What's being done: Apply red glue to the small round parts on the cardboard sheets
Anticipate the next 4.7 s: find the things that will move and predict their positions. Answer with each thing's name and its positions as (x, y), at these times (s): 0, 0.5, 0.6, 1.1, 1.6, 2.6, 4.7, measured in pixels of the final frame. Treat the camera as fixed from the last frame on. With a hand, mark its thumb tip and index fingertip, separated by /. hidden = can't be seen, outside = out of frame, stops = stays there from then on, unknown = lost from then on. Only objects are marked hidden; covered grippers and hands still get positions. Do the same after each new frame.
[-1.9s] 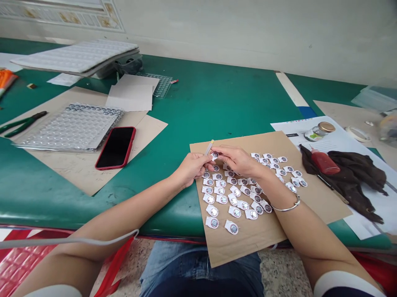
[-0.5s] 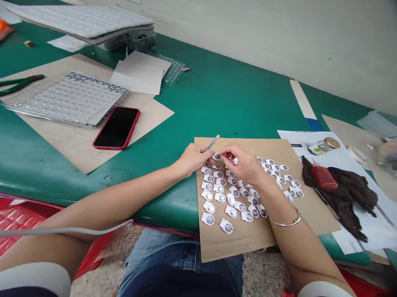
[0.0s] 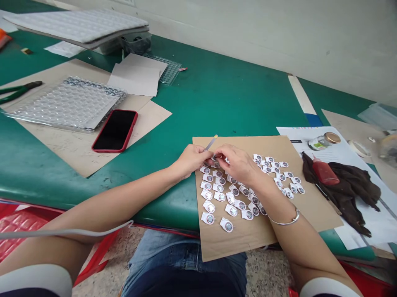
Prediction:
metal tweezers with yellow end: (210, 144) (211, 145) (211, 145) (211, 145) (209, 141) (195, 121) (197, 151)
left hand: (214, 153)/(213, 161) (214, 156)/(212, 163) (214, 156)/(213, 162) (213, 156)/(212, 163) (213, 152)/(212, 160) (198, 127)/(201, 133) (208, 156)/(215, 150)
right hand: (221, 157)/(215, 156) (219, 161)/(215, 163) (219, 161)/(216, 163) (221, 161)/(215, 164) (222, 148)/(220, 148) (218, 155)/(221, 157) unknown

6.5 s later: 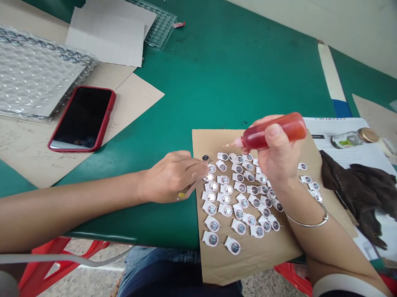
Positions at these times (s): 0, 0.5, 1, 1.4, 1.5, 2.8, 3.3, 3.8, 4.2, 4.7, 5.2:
red glue squeeze bottle: (273, 132) (329, 119) (331, 130) (310, 132) (294, 134) (250, 142) (250, 142) (250, 142) (252, 141) (255, 139) (262, 140)
metal tweezers with yellow end: hidden (190, 160) (211, 182) (211, 188) (213, 193) (217, 206) (216, 206) stops
right hand: (268, 125)/(262, 125) (341, 94)/(295, 115) (315, 110)/(286, 121) (292, 114)/(278, 127) (272, 121)/(264, 128) (234, 143)/(241, 146) (235, 142)/(240, 147) (235, 142)/(240, 145) (235, 140)/(241, 143) (237, 137)/(244, 141) (238, 140)/(247, 143)

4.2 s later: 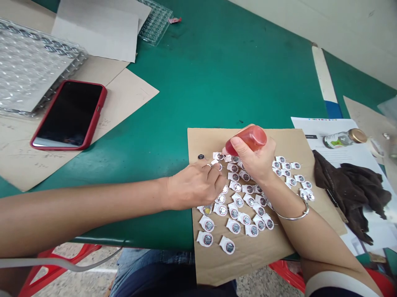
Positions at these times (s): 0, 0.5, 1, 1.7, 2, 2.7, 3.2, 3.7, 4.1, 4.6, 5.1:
red glue squeeze bottle: (246, 140) (248, 139) (251, 139) (252, 140) (253, 140) (254, 141) (253, 143) (253, 144) stops
metal tweezers with yellow end: (210, 205) (209, 205) (208, 204) (199, 182) (198, 178) (198, 179) (197, 179) (198, 173) (198, 172) (198, 169) (198, 165)
left hand: (218, 178)/(216, 179) (218, 178)/(216, 179) (218, 177)/(215, 180) (216, 175)/(220, 173) (218, 173)/(217, 174) (216, 172)/(217, 174) (218, 173)/(216, 174) (216, 171)/(215, 172) (214, 169)/(217, 171) (213, 167)/(216, 169) (214, 165)/(216, 168)
right hand: (230, 140)/(236, 142) (232, 137)/(239, 140) (233, 140)/(243, 143) (234, 140)/(246, 143) unknown

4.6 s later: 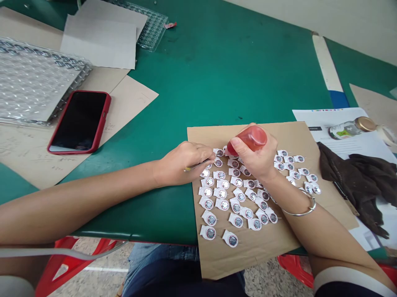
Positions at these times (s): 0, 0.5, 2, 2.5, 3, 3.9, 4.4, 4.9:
red glue squeeze bottle: (248, 139) (247, 140) outside outside (382, 122) (319, 121) (311, 123) (309, 125)
metal tweezers with yellow end: (197, 165) (197, 162) (236, 137) (208, 81) (226, 109) (223, 162) (225, 167) (226, 169)
plain white rounded tab: hidden hidden (228, 151) (208, 121) stops
left hand: (212, 163)/(215, 165) (213, 161)/(214, 164) (235, 152)/(232, 152) (227, 102)/(223, 103) (236, 116)/(224, 130) (234, 162)/(237, 160) (237, 166)/(241, 161) (237, 166)/(242, 163)
right hand: (230, 140)/(239, 142) (229, 141)/(235, 142) outside outside/(394, 145) outside/(354, 118) (326, 104)/(307, 117) (315, 108)/(302, 121) (310, 111)/(300, 125)

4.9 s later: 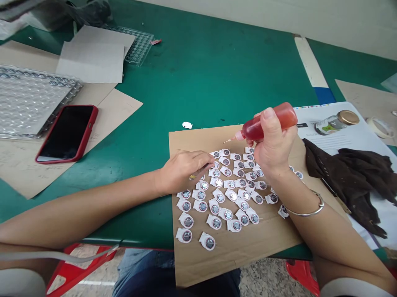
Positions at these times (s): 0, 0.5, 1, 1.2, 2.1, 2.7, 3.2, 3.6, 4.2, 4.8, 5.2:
red glue squeeze bottle: (267, 123) (257, 127) (239, 137) (237, 138) (236, 138) (238, 135) (239, 139) stops
metal tweezers with yellow end: (200, 171) (202, 177) (205, 195) (206, 199) (205, 199) (204, 199) (203, 197) (203, 197) (200, 186) (197, 175) (197, 175)
left hand: (211, 168)/(215, 164) (207, 170)/(212, 167) (210, 173)/(211, 173) (209, 175)/(212, 175) (211, 175)/(211, 176) (210, 173)/(211, 175) (212, 172)/(211, 175) (211, 172)/(210, 175) (205, 171)/(207, 172) (205, 167)/(209, 169) (205, 167)/(209, 169)
right hand: (265, 110)/(261, 124) (250, 116)/(250, 125) (223, 137)/(228, 138) (221, 139)/(225, 140) (221, 139)/(226, 139) (223, 138)/(230, 138) (221, 143)/(232, 140) stops

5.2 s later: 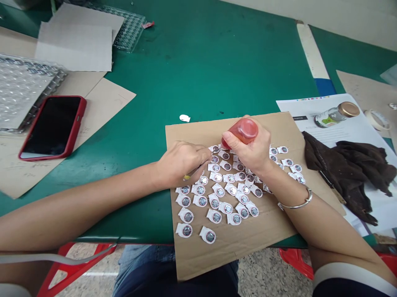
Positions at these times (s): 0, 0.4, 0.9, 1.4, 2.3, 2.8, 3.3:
red glue squeeze bottle: (241, 133) (242, 133) (241, 133) (240, 135) (238, 136) (261, 124) (372, 98)
metal tweezers with yellow end: (196, 170) (196, 169) (195, 168) (194, 164) (189, 151) (191, 150) (116, 113)
left hand: (204, 161)/(208, 164) (204, 161)/(209, 163) (206, 161)/(208, 162) (206, 158)/(208, 161) (205, 154)/(207, 155) (206, 155)/(209, 155) (144, 108)/(152, 121)
right hand: (222, 136)/(234, 135) (222, 137)/(236, 136) (222, 137)/(235, 137) (222, 137)/(232, 136) (221, 138)/(229, 137) (251, 118)/(250, 124) outside/(346, 113)

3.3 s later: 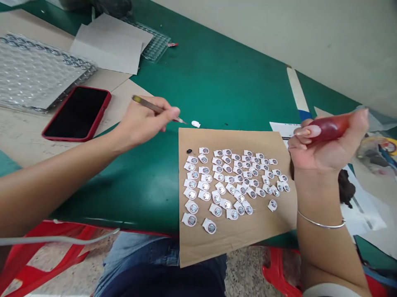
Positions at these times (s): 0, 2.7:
red glue squeeze bottle: (334, 127) (300, 150)
metal tweezers with yellow end: (156, 109) (185, 141)
plain white rounded tab: (196, 124) (192, 143)
left hand: (180, 108)/(178, 120) (190, 147)/(186, 151)
right hand: (358, 123)/(319, 135) (319, 141)/(295, 147)

